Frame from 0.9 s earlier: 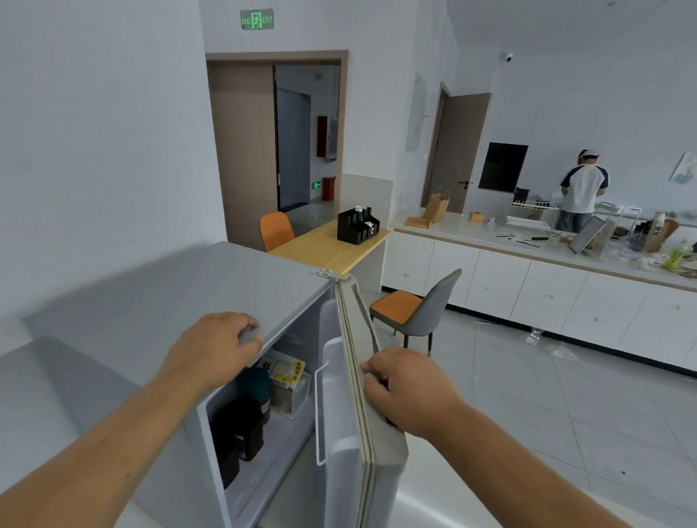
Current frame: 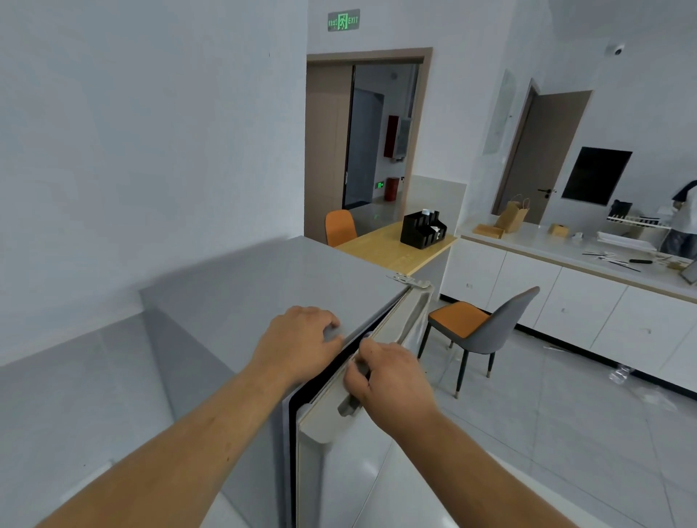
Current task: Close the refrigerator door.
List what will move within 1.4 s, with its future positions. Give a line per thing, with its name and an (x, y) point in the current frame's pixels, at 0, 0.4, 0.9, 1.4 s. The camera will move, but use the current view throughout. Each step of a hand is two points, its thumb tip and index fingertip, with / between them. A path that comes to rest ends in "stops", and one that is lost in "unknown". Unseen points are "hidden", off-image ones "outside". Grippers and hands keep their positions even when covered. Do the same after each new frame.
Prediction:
mini refrigerator door: (354, 435) (343, 431) (338, 430) (356, 425)
left hand: (341, 333)/(337, 324) (341, 333)/(337, 323) (339, 332)/(338, 323) (367, 320)/(348, 289)
right hand: (351, 362)/(367, 376) (340, 355)/(354, 367) (337, 352)/(351, 366) (369, 335)/(379, 304)

